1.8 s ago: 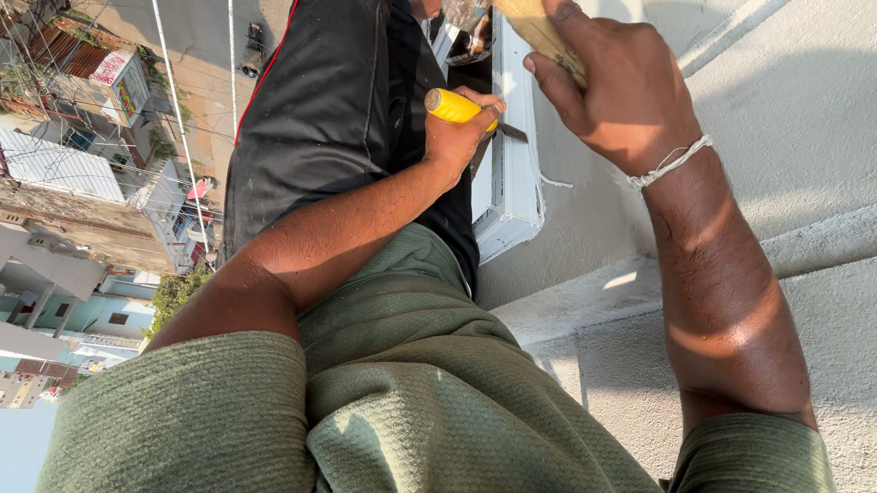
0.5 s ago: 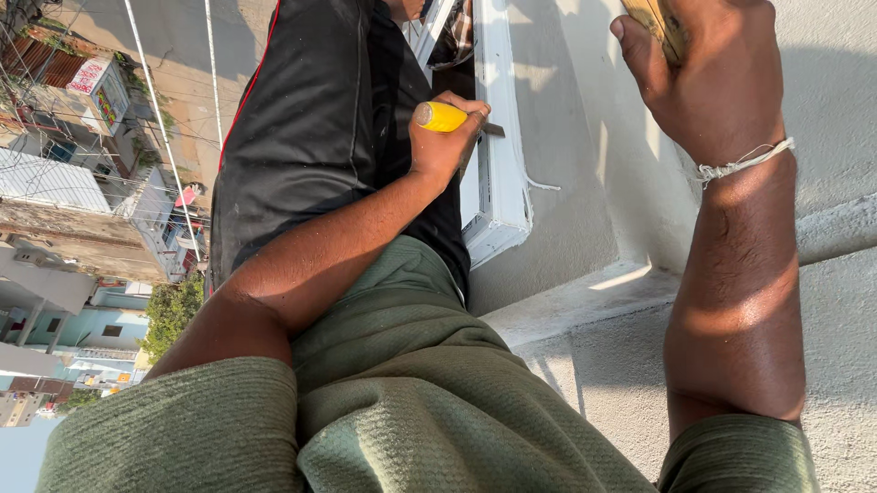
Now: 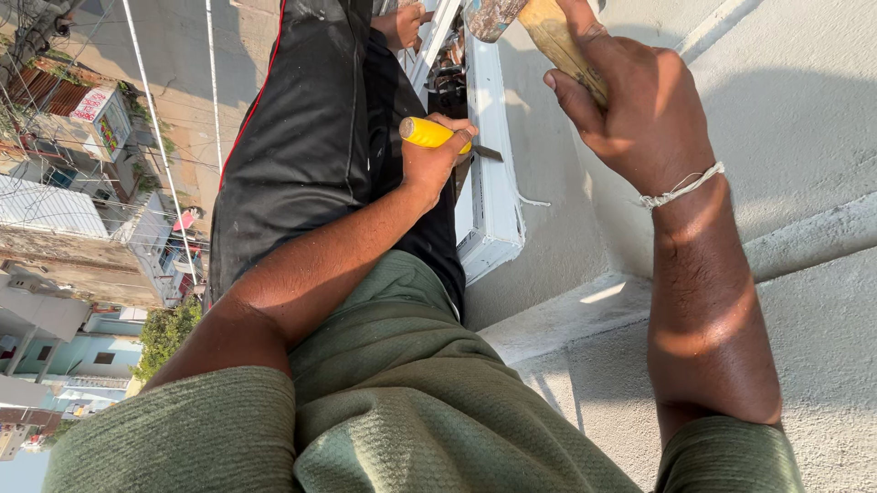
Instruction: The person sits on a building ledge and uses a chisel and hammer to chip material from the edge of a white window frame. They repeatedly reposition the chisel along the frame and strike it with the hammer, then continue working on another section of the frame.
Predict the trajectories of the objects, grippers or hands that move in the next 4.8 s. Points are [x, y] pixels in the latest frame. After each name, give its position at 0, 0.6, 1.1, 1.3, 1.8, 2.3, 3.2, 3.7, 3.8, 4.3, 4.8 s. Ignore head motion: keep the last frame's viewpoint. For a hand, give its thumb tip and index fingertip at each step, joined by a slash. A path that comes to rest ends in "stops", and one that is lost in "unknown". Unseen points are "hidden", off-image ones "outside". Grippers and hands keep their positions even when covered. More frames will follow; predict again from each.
yellow-handled chisel: [451, 140] [450, 138] [458, 141] [451, 128] [452, 134] [456, 135] [454, 138] [453, 136] [452, 133] [451, 133] [427, 131]
wooden-handled hammer: [554, 38] [518, 27] [521, 41] [523, 45] [513, 43] [479, 59] [473, 54] [506, 57] [502, 61] [468, 70] [407, 106]
left hand: [472, 132]/[464, 130] [468, 128]/[461, 124] [476, 131]/[468, 128] [471, 123]/[463, 121] [472, 127]/[463, 124] [475, 130]/[468, 128] [479, 131]/[471, 129] [475, 126]/[466, 125] [473, 125]/[464, 124] [472, 125]/[464, 121] [467, 123]/[457, 113]
right hand: [546, 79]/outside [516, 78]/outside [518, 90]/outside [518, 90]/outside [510, 92]/outside [486, 118]/[478, 25] [499, 87]/[485, 36] [520, 93]/[515, 24] [513, 98]/[508, 25] [484, 119]/[468, 43] [463, 122]/[405, 78]

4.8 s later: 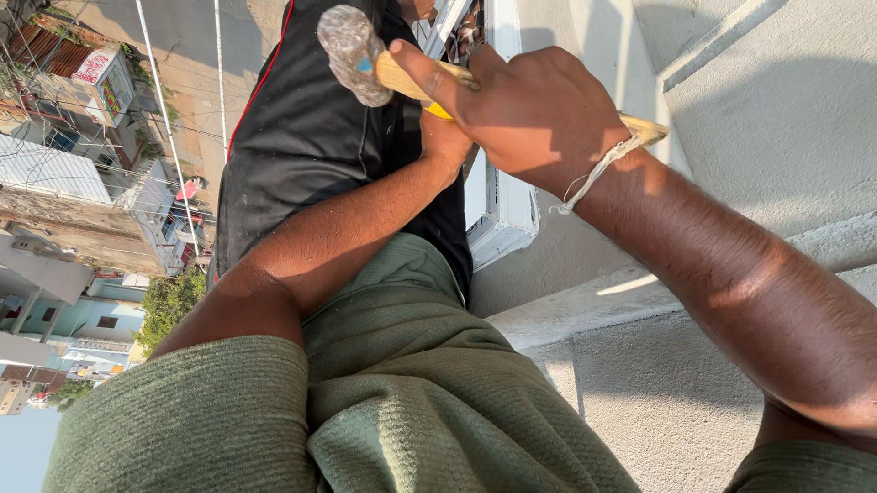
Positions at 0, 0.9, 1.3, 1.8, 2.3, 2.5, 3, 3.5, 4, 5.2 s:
yellow-handled chisel: [438, 110] [467, 110] [459, 105] [473, 108] [473, 110] [473, 110] [473, 111] [461, 108] [470, 109] [460, 104]
wooden-handled hammer: [418, 79] [519, 20] [448, 42] [553, 12] [590, 16] [545, 28] [510, 22] [503, 37] [514, 33] [500, 40]
left hand: [482, 102]/[472, 91] [490, 101]/[482, 99] [492, 102]/[481, 95] [500, 100]/[490, 96] [497, 104]/[489, 102] [495, 102]/[486, 101] [497, 102]/[488, 100] [491, 102]/[485, 97] [498, 101]/[488, 102] [487, 102]/[481, 96]
right hand: [478, 99]/[416, 48] [529, 58]/outside [481, 103]/[457, 31] [544, 54]/outside [576, 64]/outside [540, 72]/outside [519, 81]/outside [506, 109]/outside [512, 98]/outside [503, 106]/[505, 2]

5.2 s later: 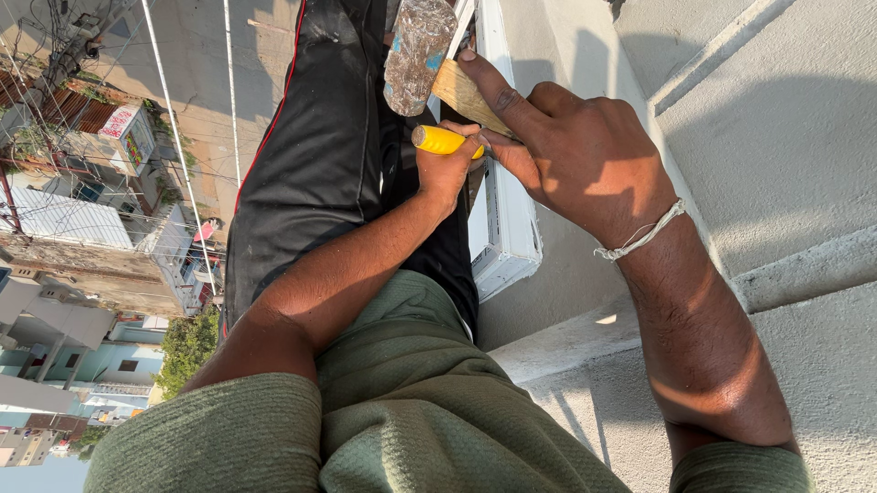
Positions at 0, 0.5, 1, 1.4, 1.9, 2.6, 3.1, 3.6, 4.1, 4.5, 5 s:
yellow-handled chisel: [455, 142] [460, 142] [465, 142] [452, 147] [454, 226] [469, 194] [466, 192] [467, 190] [468, 187] [468, 187] [424, 181]
wooden-handled hammer: [469, 93] [453, 142] [547, 109] [652, 129] [649, 252] [606, 236] [582, 242] [444, 213] [509, 172] [474, 178] [366, 207]
left hand: [481, 139]/[474, 133] [477, 142]/[469, 131] [486, 134]/[476, 132] [470, 133]/[465, 122] [485, 219]/[486, 218] [493, 183]/[497, 184] [494, 188]/[495, 186] [499, 189]/[491, 166] [498, 178]/[492, 192] [487, 176]/[483, 180] [492, 183]/[482, 157]
right hand: [480, 151]/[468, 61] [460, 160]/[412, 110] [538, 115]/[503, 77] [621, 139]/[633, 123] [620, 264]/[674, 209] [583, 259]/[621, 196] [556, 266]/[586, 197] [439, 218]/[397, 187] [519, 177]/[486, 151] [470, 190]/[433, 155] [432, 231]/[347, 188]

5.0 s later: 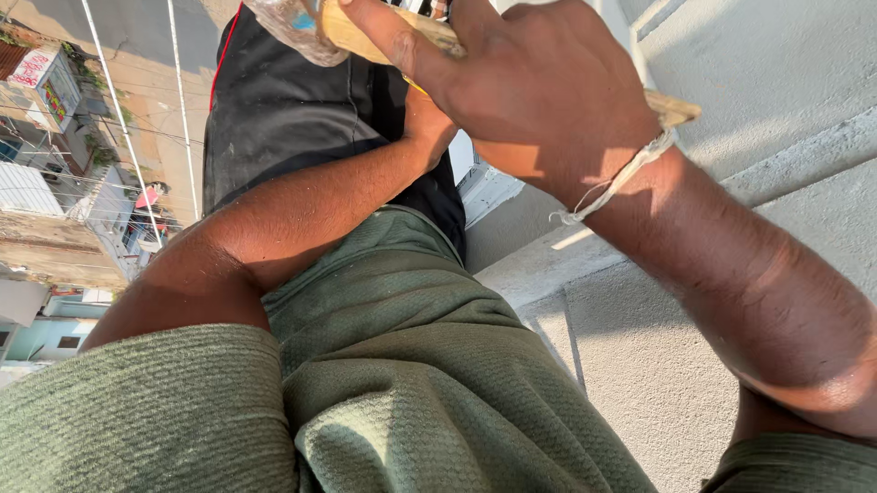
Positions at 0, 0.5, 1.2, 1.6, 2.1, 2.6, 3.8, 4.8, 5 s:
yellow-handled chisel: [417, 86] [446, 115] [448, 120] [422, 116] [433, 114] [440, 103] [435, 109] [444, 103] [441, 101]
wooden-handled hammer: [397, 38] [376, 20] [486, 36] [434, 73] [453, 68] [454, 13] [498, 71] [436, 6] outside
left hand: [486, 88]/[475, 62] [490, 114]/[484, 99] [468, 96]/[465, 109] [461, 115]/[455, 101] [476, 115]/[471, 98] [469, 89]/[465, 100] [467, 104]/[459, 92] [475, 89]/[473, 97] [473, 94]/[469, 92]
right hand: [460, 74]/[381, 10] [467, 79]/[432, 22] [494, 84]/outside [441, 99]/[384, 44] [442, 87]/[394, 28] [494, 27]/outside [482, 83]/[441, 45] [490, 67]/outside [494, 60]/outside

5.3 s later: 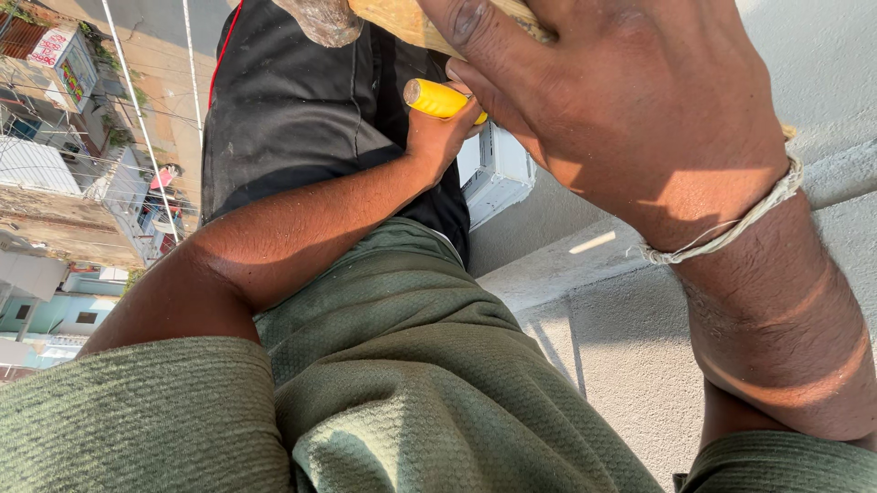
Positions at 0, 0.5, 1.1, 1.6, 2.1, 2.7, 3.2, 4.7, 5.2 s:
yellow-handled chisel: [449, 103] [456, 108] [465, 116] [462, 98] [449, 92] [428, 101] [466, 97] [470, 94] [464, 79]
wooden-handled hammer: [418, 22] [384, 97] [453, 21] [514, 33] [464, 44] [454, 74] [548, 53] outside [555, 6]
left hand: [481, 98]/[479, 95] [490, 101]/[482, 82] [502, 102]/[499, 102] [493, 84]/[489, 98] [479, 85]/[474, 85] [484, 101]/[477, 89] [490, 82]/[488, 91] [504, 79]/[497, 94] [494, 61]/[486, 74]
right hand: [501, 96]/[475, 14] [429, 133]/[358, 89] [500, 101]/[465, 3] [530, 88]/outside [496, 111]/outside [451, 83]/[367, 13] [547, 62]/[502, 9] [551, 28]/outside [569, 39]/outside

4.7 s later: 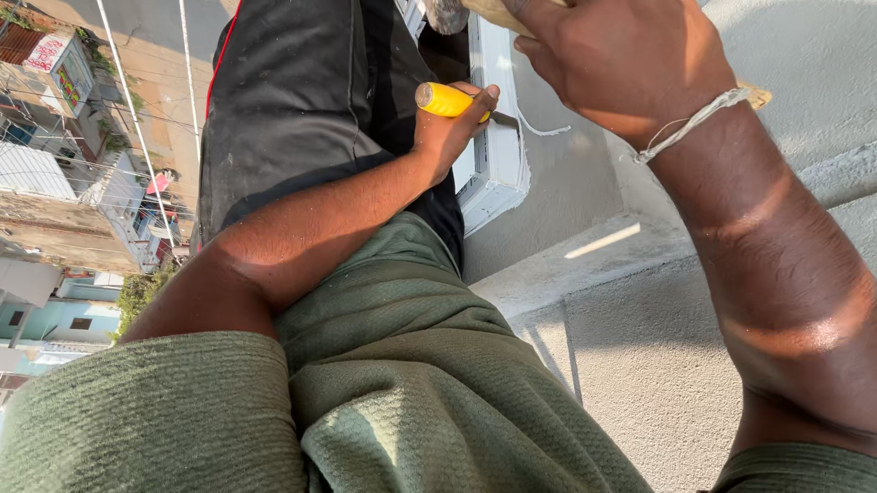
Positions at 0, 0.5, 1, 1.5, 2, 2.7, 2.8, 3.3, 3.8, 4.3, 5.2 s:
yellow-handled chisel: [463, 105] [457, 92] [454, 88] [451, 87] [445, 83] [436, 85] [435, 85] [465, 105] [409, 121] [535, 261] [560, 249]
wooden-handled hammer: [510, 14] [539, 26] [496, 28] [463, 38] [455, 41] [416, 40] [390, 23] [621, 26] [709, 216] [515, 283] [505, 311]
left hand: [495, 91]/[490, 105] [485, 74]/[478, 86] [487, 75]/[480, 86] [486, 76]/[483, 82] [477, 80]/[467, 75] [487, 86]/[479, 77] [487, 88]/[480, 82] [494, 81]/[486, 93] [466, 112]/[447, 121] [554, 304]/[525, 282] [618, 364]/[642, 323]
right hand: [536, 45]/outside [553, 57]/[562, 15] [544, 79]/[535, 10] [500, 92]/[483, 4] [483, 101]/[469, 12] [466, 68]/[394, 21] [480, 77]/[419, 27] [601, 46]/[616, 22] [647, 220]/[685, 197] [494, 283]/[520, 279] [505, 251]/[553, 264]

